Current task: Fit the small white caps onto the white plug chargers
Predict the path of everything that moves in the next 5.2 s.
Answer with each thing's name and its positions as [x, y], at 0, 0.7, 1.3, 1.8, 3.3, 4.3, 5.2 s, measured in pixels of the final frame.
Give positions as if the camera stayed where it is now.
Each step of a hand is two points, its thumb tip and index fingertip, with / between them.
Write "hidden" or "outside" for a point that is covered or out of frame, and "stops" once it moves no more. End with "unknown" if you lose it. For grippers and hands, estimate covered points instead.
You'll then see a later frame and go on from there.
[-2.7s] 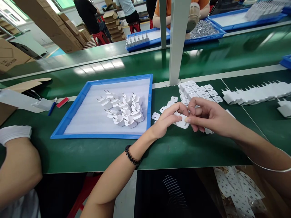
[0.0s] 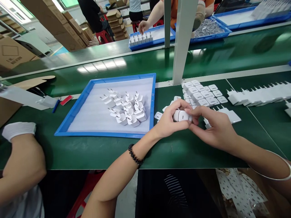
small white cap: [184, 117] [182, 118] [186, 118] [185, 119] [181, 123] [184, 117] [185, 115]
left hand: [194, 125]/[191, 114] [195, 125]/[189, 116] [192, 120]/[188, 115] [184, 120]/[189, 115] [189, 111]/[187, 117] [186, 128]/[186, 115] [189, 109]/[193, 109]
right hand: [190, 121]/[187, 118] [190, 122]/[186, 119] [189, 123]/[186, 121] [187, 124]/[186, 118] [183, 125]/[178, 110] [188, 120]/[181, 117] [183, 120]/[182, 111]

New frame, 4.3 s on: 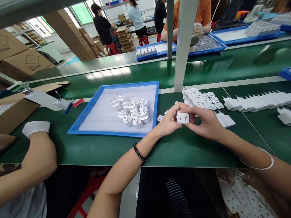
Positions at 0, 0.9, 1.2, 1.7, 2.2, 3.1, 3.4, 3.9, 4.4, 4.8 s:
white plug charger: [183, 117] [183, 116] [183, 109] [184, 111] [184, 112] [185, 113] [183, 107] [113, 89] [114, 119] [113, 116]
small white cap: [183, 118] [184, 116] [188, 106] [188, 111] [187, 113] [187, 114] [189, 104] [117, 87] hidden hidden
left hand: [185, 128]/[184, 116] [187, 110]/[191, 111] [192, 116]/[186, 107] [192, 119]/[183, 110] [191, 117]/[182, 110] [195, 120]/[182, 111] [191, 112]/[183, 102] [121, 91]/[113, 87] [116, 115]/[114, 113] [145, 98]/[144, 95]
right hand: [187, 121]/[181, 118] [183, 121]/[181, 113] [184, 115]/[186, 105] [190, 114]/[185, 106] [186, 120]/[181, 107] [191, 120]/[182, 121] [196, 118]/[186, 122] [191, 114]/[184, 117] [193, 109]/[187, 112] [194, 101]/[192, 103]

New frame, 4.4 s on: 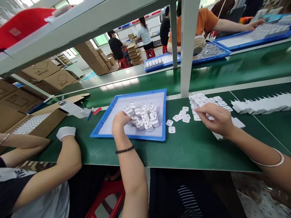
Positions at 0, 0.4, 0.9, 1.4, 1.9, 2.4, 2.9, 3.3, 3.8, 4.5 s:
white plug charger: [218, 134] [218, 134] [218, 134] [218, 134] [218, 134] [220, 131] [216, 135] [210, 134] [187, 113] [190, 115]
small white cap: hidden hidden hidden [189, 114] [198, 107] [203, 101] [199, 104] [197, 104] [197, 105] [198, 108]
left hand: [129, 120]/[128, 118] [155, 103]/[154, 101] [186, 123]/[190, 120] [191, 116]/[187, 115] [194, 122]/[197, 123] [211, 137]/[222, 132] [211, 136]/[218, 131] [205, 138]/[210, 135] [194, 119]/[192, 109] [199, 122]/[196, 111]
right hand: [199, 112]/[193, 114] [201, 104]/[199, 106] [202, 105]/[203, 107] [189, 112]/[190, 113] [196, 103]/[200, 106] [202, 97]/[206, 100] [196, 103]/[202, 106] [197, 103]/[200, 106] [197, 104]/[198, 106] [199, 108]/[199, 109]

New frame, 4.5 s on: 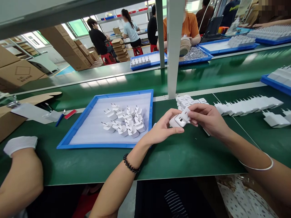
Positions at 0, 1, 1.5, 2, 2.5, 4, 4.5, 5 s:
small white cap: [186, 114] [180, 121] [180, 122] [180, 122] [181, 123] [179, 127] stops
left hand: [187, 130]/[183, 117] [187, 132]/[180, 118] [188, 132]/[180, 119] [187, 131]/[180, 119] [186, 132]/[181, 122] [184, 133]/[180, 125] [187, 135]/[181, 125] [186, 136]/[180, 122]
right hand: [186, 114]/[187, 115] [183, 121]/[181, 117] [182, 121]/[180, 118] [181, 121]/[180, 117] [181, 125]/[183, 110] [179, 126]/[184, 122] [180, 126]/[183, 125] [180, 134]/[174, 123]

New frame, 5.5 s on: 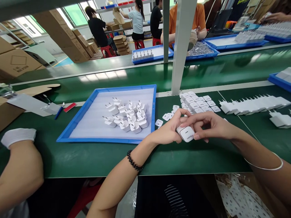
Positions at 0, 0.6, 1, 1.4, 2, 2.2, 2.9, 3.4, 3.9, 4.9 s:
white plug charger: [185, 132] [183, 125] [184, 125] [182, 126] [185, 123] [184, 125] [186, 124] [184, 125] [187, 118] hidden
small white cap: [187, 134] [185, 125] [184, 125] [183, 125] [186, 122] [184, 123] [186, 124] [185, 123] [188, 118] hidden
left hand: [183, 143]/[190, 119] [190, 135]/[189, 121] [191, 135]/[187, 124] [193, 133]/[186, 126] [191, 125]/[188, 122] [192, 127]/[188, 123] [187, 120]/[191, 121] [195, 131]/[190, 122] [191, 121]/[191, 116] [144, 108]/[149, 103]
right hand: [192, 139]/[181, 129] [187, 132]/[181, 123] [188, 132]/[182, 124] [187, 131]/[179, 126] [187, 129]/[181, 121] [188, 129]/[181, 121] [186, 130]/[183, 120] [188, 129]/[180, 120] [187, 126]/[183, 116] [185, 116]/[181, 110]

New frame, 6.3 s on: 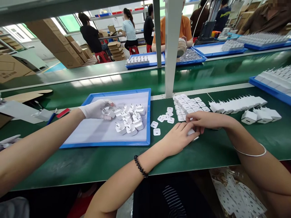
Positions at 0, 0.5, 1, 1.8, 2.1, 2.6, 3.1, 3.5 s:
white plug charger: [194, 133] [197, 139] [173, 111] [172, 114] [175, 115] [177, 116] [178, 117] hidden
small white cap: hidden hidden [174, 123] [189, 104] [187, 104] [180, 114] stops
left hand: [191, 138]/[199, 133] [192, 145]/[201, 133] [175, 116]/[173, 106] [180, 121]/[177, 108] [182, 122]/[176, 113] [182, 123]/[183, 108] [183, 126]/[185, 110] unknown

